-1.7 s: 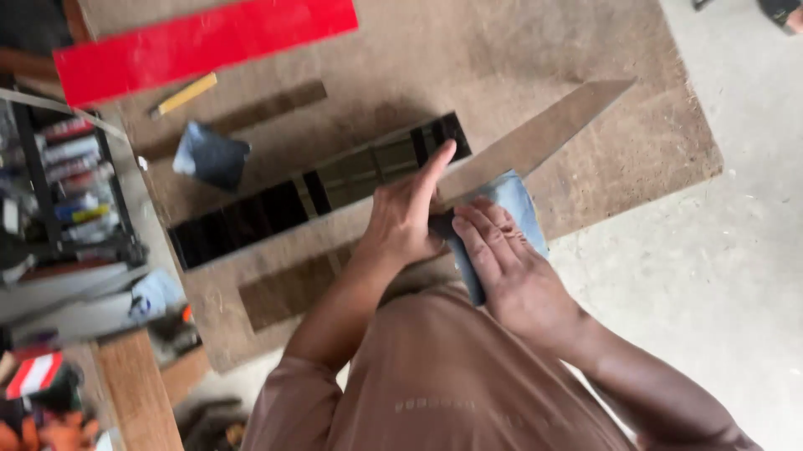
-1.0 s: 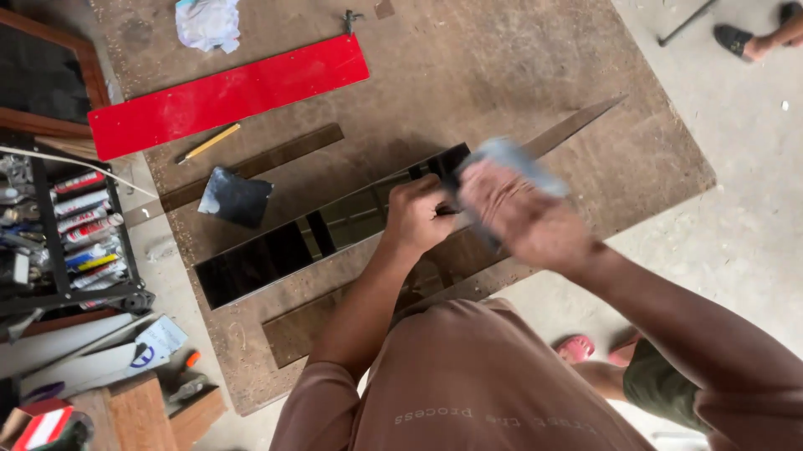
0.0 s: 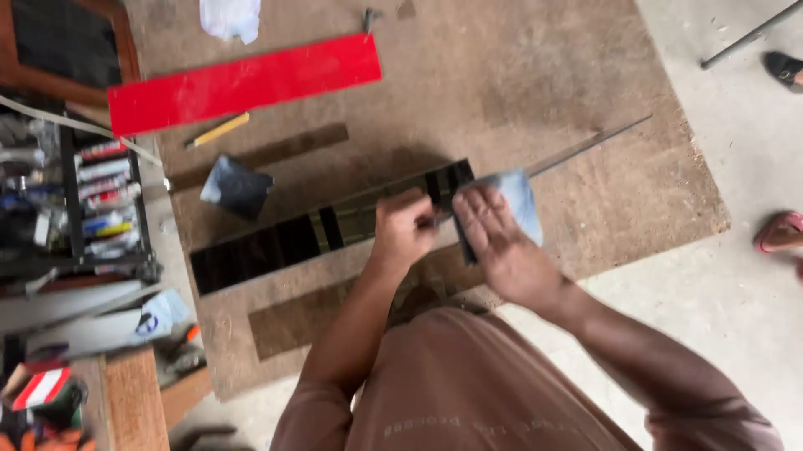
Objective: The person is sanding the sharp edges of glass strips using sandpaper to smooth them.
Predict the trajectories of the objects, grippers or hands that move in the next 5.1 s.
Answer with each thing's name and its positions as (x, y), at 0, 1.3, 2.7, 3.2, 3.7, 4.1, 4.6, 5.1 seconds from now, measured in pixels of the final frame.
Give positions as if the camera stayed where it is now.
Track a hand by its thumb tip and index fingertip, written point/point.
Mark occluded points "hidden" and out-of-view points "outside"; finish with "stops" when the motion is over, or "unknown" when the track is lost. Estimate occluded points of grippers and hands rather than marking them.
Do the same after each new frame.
blue-grey sandpaper sheet: (502, 213) (695, 96) (636, 140) stops
tinted glass strip: (547, 165) (500, 180) (429, 188) (349, 217) (338, 215) (338, 220) stops
tinted glass strip: (399, 301) (399, 301) (399, 301) (399, 301) (399, 301) (399, 301) (380, 287) (379, 289)
left hand: (432, 207)/(430, 216) (426, 214)/(415, 220) (292, 229)/(287, 226) (195, 243)/(206, 249) (249, 269)/(244, 209) (262, 278)/(259, 219) (262, 311)/(238, 302) (255, 302)/(227, 298)
right hand: (494, 220)/(472, 184) (704, 103)/(700, 70) (573, 109)/(570, 119) (471, 134)/(480, 159) (413, 225)/(394, 163) (422, 224)/(391, 168) (493, 240)/(507, 229) (478, 240)/(506, 223)

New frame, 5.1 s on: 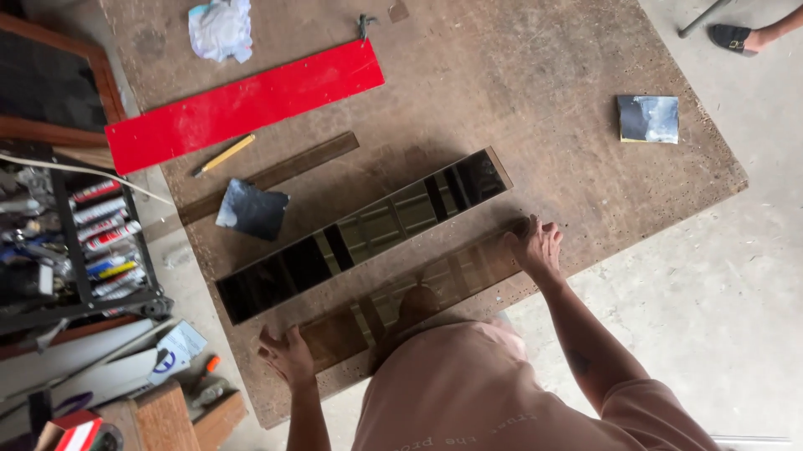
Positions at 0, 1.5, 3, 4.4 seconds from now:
blue-grey sandpaper sheet: (647, 119) (647, 119) (647, 119) (547, 137)
tinted glass strip: (414, 298) (429, 322) (498, 184) (546, 145)
left hand: (294, 328)/(264, 327) (308, 421)/(306, 405) (419, 251)/(436, 258) (455, 190)/(450, 204)
right hand: (511, 236)/(534, 215) (550, 219)/(541, 240) (613, 47)/(591, 80) (529, 169)/(494, 132)

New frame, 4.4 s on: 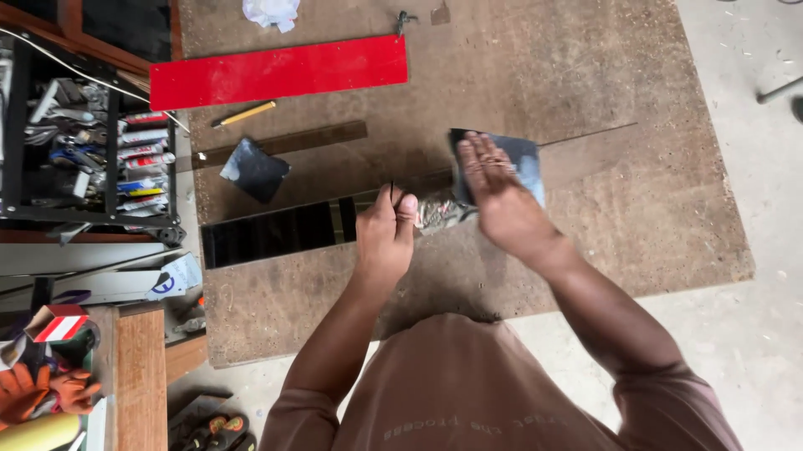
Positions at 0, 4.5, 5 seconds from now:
blue-grey sandpaper sheet: (499, 168) (657, 128) (644, 151)
right hand: (481, 194)/(451, 149) (643, 130)/(624, 124) (622, 166)/(609, 136)

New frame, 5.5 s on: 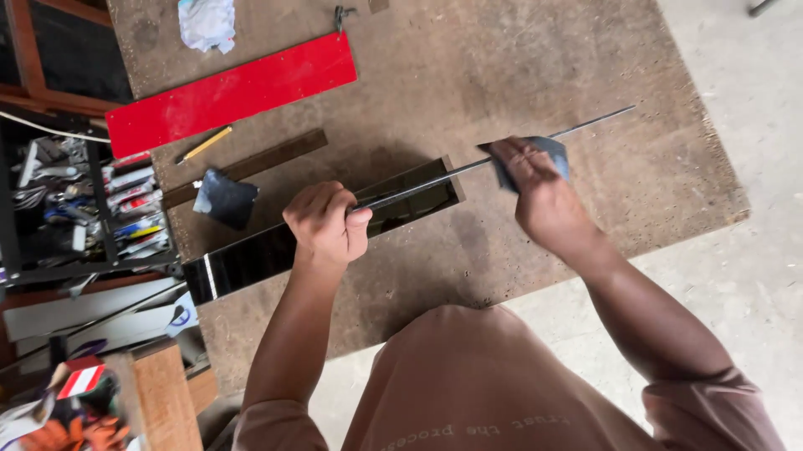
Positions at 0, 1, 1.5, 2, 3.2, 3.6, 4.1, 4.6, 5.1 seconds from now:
blue-grey sandpaper sheet: (524, 162) (456, 258) (443, 186) (432, 150) (390, 241) (421, 234) (516, 189) (593, 119) (661, 128)
tinted glass strip: (483, 163) (461, 164) (449, 171) (436, 177) (462, 180) (476, 177) (471, 188) (468, 167) (464, 177)
left hand: (366, 221)/(350, 212) (351, 207)/(348, 198) (356, 216)/(361, 205) (351, 217)/(364, 222) (374, 225)/(369, 239) (367, 232)/(368, 233) (365, 252)/(369, 246) (335, 230)/(347, 235) (320, 241)/(342, 266)
right hand: (516, 181)/(481, 151) (464, 262)/(448, 253) (452, 187)/(419, 182) (446, 190)/(393, 168) (418, 236)/(344, 222) (423, 242)/(369, 221) (478, 214)/(462, 192) (579, 143)/(566, 111) (665, 154)/(662, 114)

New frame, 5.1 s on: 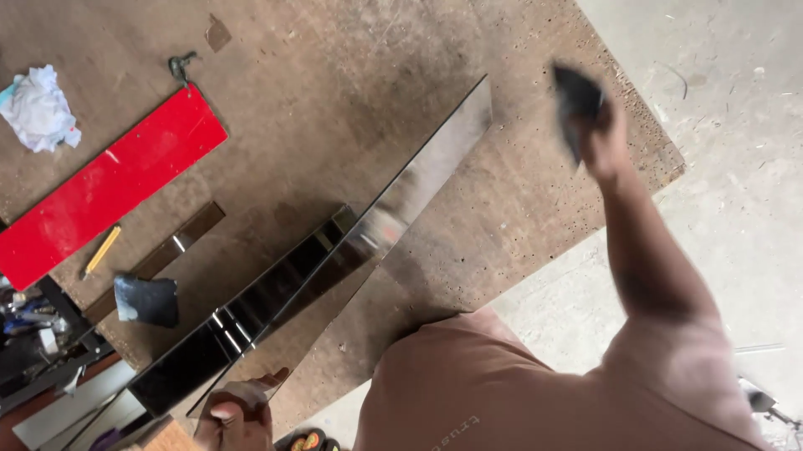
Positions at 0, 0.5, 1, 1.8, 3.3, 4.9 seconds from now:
blue-grey sandpaper sheet: (575, 106) (412, 326) (378, 352) (400, 351) (351, 176) (478, 3)
tinted glass strip: (370, 238) (373, 252) (361, 280) (335, 331) (287, 254) hidden
left hand: (220, 397)/(263, 393) (253, 391)/(289, 386) (274, 387)/(304, 386) (283, 418)/(313, 390) (217, 384)/(199, 344) unknown
right hand: (585, 134)/(571, 90) (413, 302)/(401, 313) (376, 325)/(362, 330) (391, 320)/(381, 332) (353, 196)/(308, 173) (463, 59)/(424, 34)

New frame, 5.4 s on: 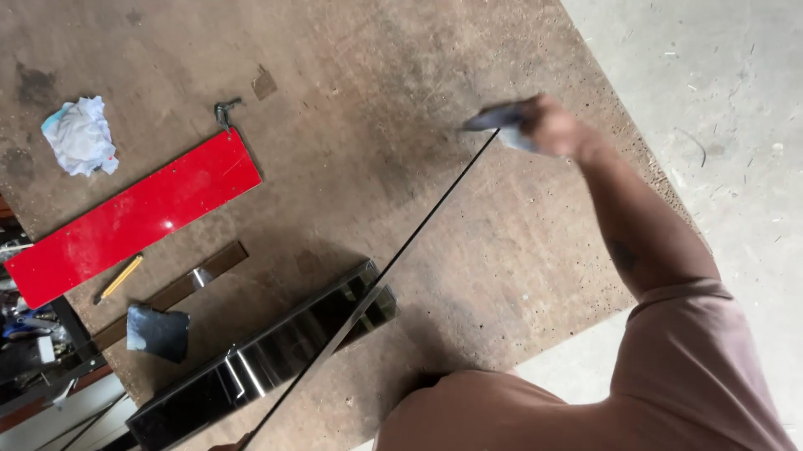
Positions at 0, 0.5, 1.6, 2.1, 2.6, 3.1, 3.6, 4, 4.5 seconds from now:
blue-grey sandpaper sheet: (502, 123) (489, 124) (393, 407) (353, 383) (355, 338) (530, 66) (502, 98) stops
tinted glass strip: hidden (358, 302) outside outside (301, 417) (351, 318) (359, 292) (349, 318) (276, 360)
right hand: (519, 135)/(470, 126) (522, 135)/(461, 129) outside outside (338, 440)/(257, 439) (525, 112)/(510, 65) (458, 113)/(462, 98) (485, 134)/(480, 147) (405, 225)/(420, 239)

